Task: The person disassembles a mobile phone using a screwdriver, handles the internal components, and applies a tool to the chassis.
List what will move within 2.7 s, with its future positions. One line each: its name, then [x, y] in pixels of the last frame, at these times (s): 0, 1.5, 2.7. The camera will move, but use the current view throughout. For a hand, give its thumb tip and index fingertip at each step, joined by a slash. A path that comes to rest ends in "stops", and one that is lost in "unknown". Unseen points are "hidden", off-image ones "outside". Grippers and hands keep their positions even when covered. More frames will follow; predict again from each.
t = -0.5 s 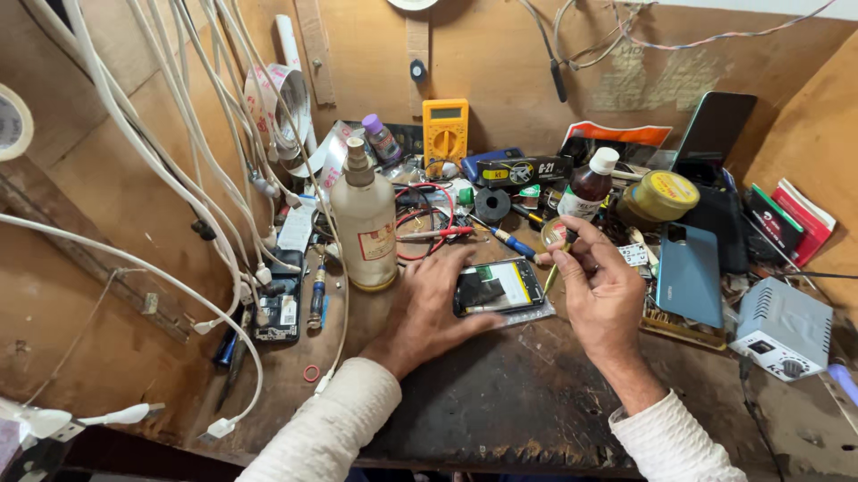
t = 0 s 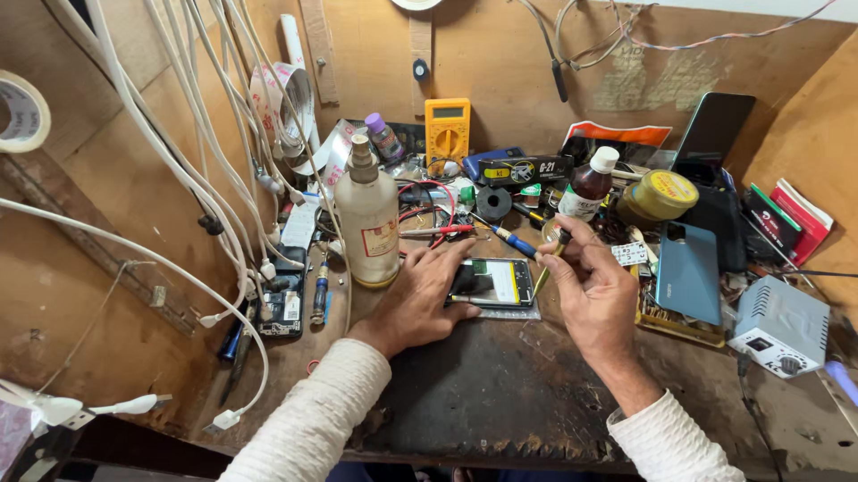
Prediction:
small yellow-green screwdriver: [546, 272] [548, 286] [531, 286]
right hand: [543, 259]/[557, 221] [535, 299]/[544, 296] [530, 297]/[542, 292]

